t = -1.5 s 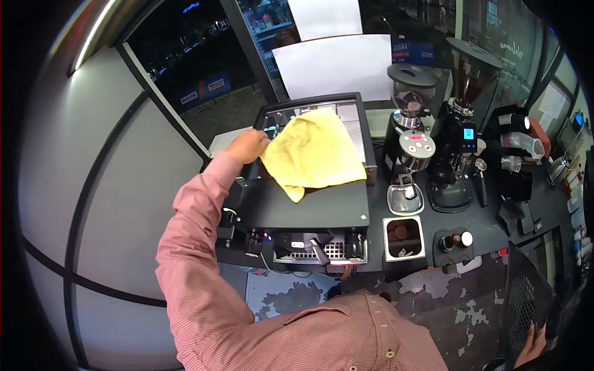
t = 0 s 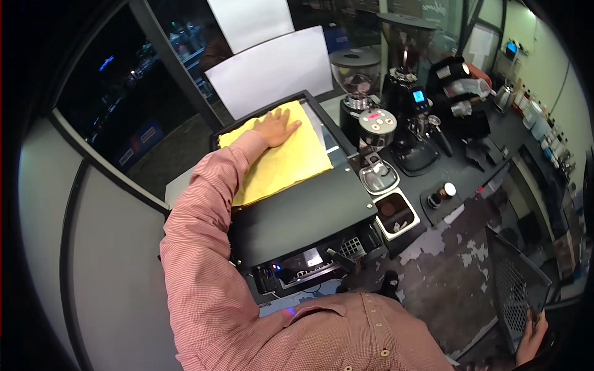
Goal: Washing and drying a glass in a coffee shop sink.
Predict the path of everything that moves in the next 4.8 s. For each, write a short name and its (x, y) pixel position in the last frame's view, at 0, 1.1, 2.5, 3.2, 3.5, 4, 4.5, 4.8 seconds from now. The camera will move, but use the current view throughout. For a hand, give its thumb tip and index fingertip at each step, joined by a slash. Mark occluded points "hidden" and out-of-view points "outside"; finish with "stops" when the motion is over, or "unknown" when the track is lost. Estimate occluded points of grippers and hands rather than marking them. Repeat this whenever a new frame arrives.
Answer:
yellow cloth: (277, 158) (500, 177) hidden hidden hidden hidden hidden hidden
perforated metal tray: (515, 288) (521, 306) (566, 262) (580, 232) (576, 234) (561, 246) (542, 259) (558, 253)
left hand: (299, 124)/(286, 110) (488, 244)/(480, 222) (572, 252)/(564, 262) (580, 224)/(580, 226) (576, 227)/(575, 230) (561, 236)/(558, 237) (539, 246)/(536, 246) (561, 250)/(557, 248)
right hand: (528, 319)/(535, 309) (522, 307)/(525, 296) (570, 273)/(571, 268) (574, 250)/(580, 246) (570, 263)/(572, 265) (566, 276)/(566, 278) (560, 292)/(559, 295) (566, 280)/(564, 282)

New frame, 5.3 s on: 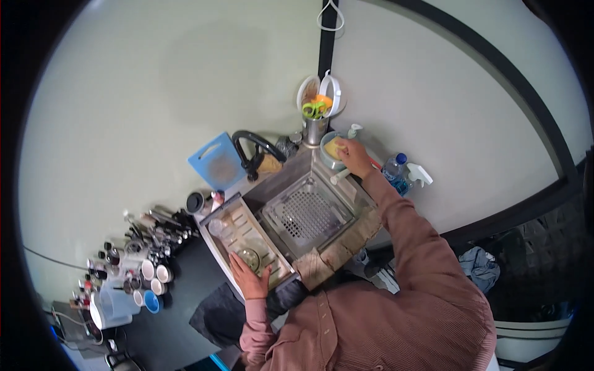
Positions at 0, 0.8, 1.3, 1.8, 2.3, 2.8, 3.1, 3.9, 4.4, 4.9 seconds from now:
yellow and green sponge: (334, 148) (339, 148) (346, 139) (346, 140) (329, 168) (304, 206) (277, 215) (310, 220) (305, 208) (307, 194)
clear drinking glass: (247, 259) (247, 259) (247, 259) (247, 259) (247, 259) (249, 262) (276, 232) (307, 219) (305, 217) (304, 210)
left hand: (271, 267)/(232, 252) (342, 157)/(328, 142) (345, 151)/(333, 130) (349, 155)/(333, 132) (339, 181)/(313, 161) (266, 263)/(232, 266) (286, 238)/(253, 221) (317, 231)/(306, 198) (315, 223)/(301, 202) (319, 214)/(295, 197)
right hand: (337, 148)/(336, 143) (348, 129)/(352, 126) (344, 132)/(349, 129) (347, 131)/(351, 128) (341, 163)/(336, 171) (312, 201)/(308, 201) (294, 216)/(284, 203) (308, 224)/(300, 226) (314, 207)/(310, 210) (312, 200)/(300, 191)

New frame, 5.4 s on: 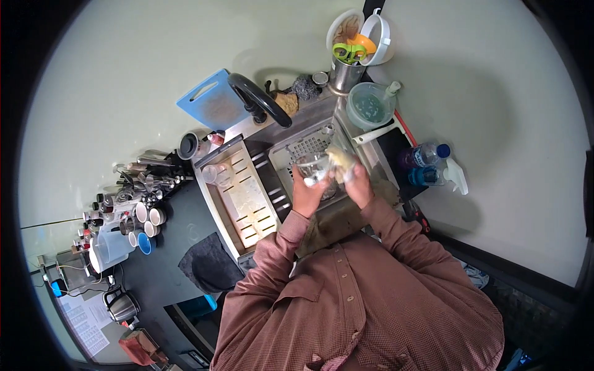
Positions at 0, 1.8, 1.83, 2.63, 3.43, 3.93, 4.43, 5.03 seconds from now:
yellow and green sponge: (341, 160) (372, 106) (371, 105) stops
clear drinking glass: (315, 168) (296, 186) (296, 188) (277, 198) (289, 157) (290, 153) (287, 152) (288, 159)
left hand: (330, 176)/(304, 157) (315, 198)/(279, 178) (314, 198)/(279, 179) (301, 202)/(260, 191) (272, 155)/(295, 151) (271, 154)/(294, 143) (278, 151)/(287, 142) (270, 156)/(278, 148)
right hand: (339, 170)/(334, 153) (368, 108)/(370, 96) (366, 112)/(366, 101) (283, 114)/(273, 101) (283, 160)/(280, 150) (280, 148)/(287, 126) (293, 157)/(288, 140) (292, 156)/(286, 143)

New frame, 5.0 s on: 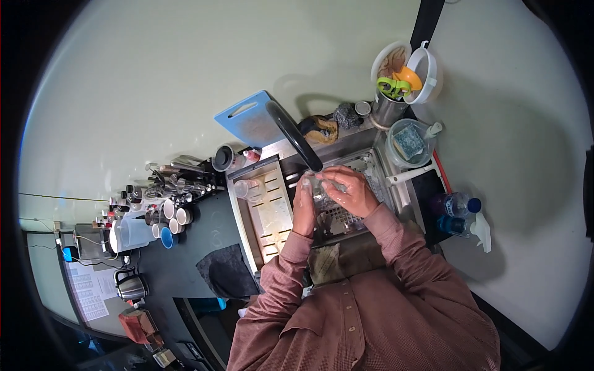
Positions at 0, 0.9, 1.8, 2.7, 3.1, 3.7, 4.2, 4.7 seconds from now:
clear drinking glass: (320, 188) (314, 203) (324, 176) (326, 193) (316, 172) (333, 186) (328, 194) (336, 176)
left hand: (302, 182)/(312, 175) (301, 179)/(320, 178) (328, 176)/(317, 162) (300, 186)/(314, 177) (295, 170)/(299, 157) (311, 182)/(322, 171) (304, 192)/(315, 193) (337, 184)/(329, 160)
right hand: (323, 190)/(320, 175) (306, 192)/(301, 188) (333, 166)/(321, 166) (318, 214)/(325, 178) (308, 190)/(320, 152) (330, 205)/(341, 162) (326, 213)/(324, 180) (352, 166)/(324, 166)

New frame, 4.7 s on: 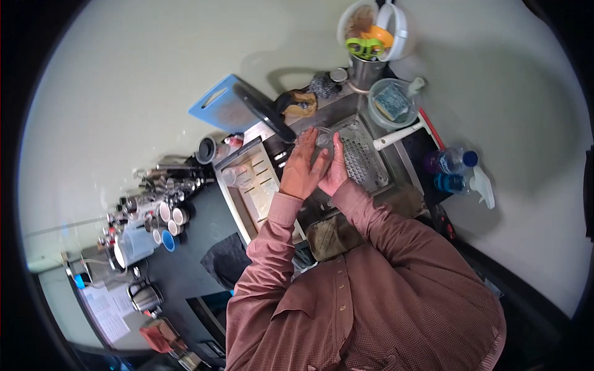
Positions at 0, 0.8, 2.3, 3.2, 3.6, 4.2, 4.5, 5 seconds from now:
clear drinking glass: (322, 146) (315, 153) (296, 148) (313, 168) (309, 171) (321, 146) (317, 163) (328, 159)
left hand: (323, 153)/(312, 130) (313, 158)/(306, 144) (289, 147)/(299, 145) (292, 163)/(303, 162) (287, 160)/(296, 162) (322, 152)/(308, 131) (308, 139)/(308, 142) (320, 160)/(320, 153)
right hand: (337, 134)/(309, 137) (318, 172)/(321, 132) (313, 129)/(300, 136) (311, 166)/(309, 150) (316, 155)/(305, 150) (330, 140)/(305, 144) (327, 152)/(323, 151) (329, 177)/(331, 136)

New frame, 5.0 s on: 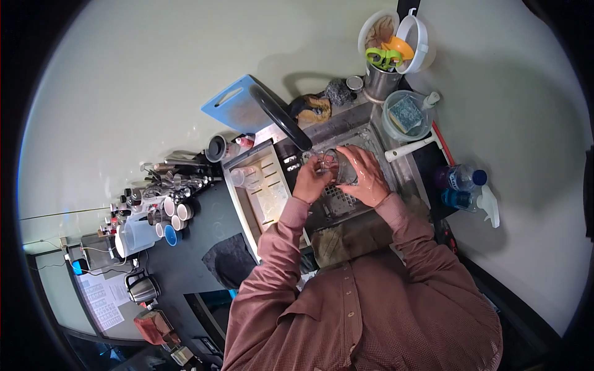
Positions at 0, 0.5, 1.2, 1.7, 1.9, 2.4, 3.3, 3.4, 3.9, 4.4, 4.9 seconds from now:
clear drinking glass: (339, 167) (326, 179) (325, 161) (324, 162) (330, 164) (318, 161) (328, 180) (331, 174) (324, 154) (323, 157) (334, 164)
left hand: (331, 167)/(331, 160) (320, 168)/(320, 162) (352, 184)/(327, 178) (350, 180)/(329, 176) (313, 151)/(321, 160) (308, 166)/(322, 160) (316, 149)/(318, 155) (335, 162)/(330, 160) (343, 186)/(328, 174) (346, 172)/(327, 169) (318, 159)/(319, 155)
right hand: (339, 185)/(344, 144) (327, 201)/(333, 160) (318, 180)/(328, 144) (323, 178)/(333, 145) (324, 183)/(323, 148) (312, 180)/(316, 147) (328, 173)/(322, 162) (323, 188)/(319, 168) (328, 172)/(331, 137) (325, 177)/(336, 145) (337, 189)/(340, 148)

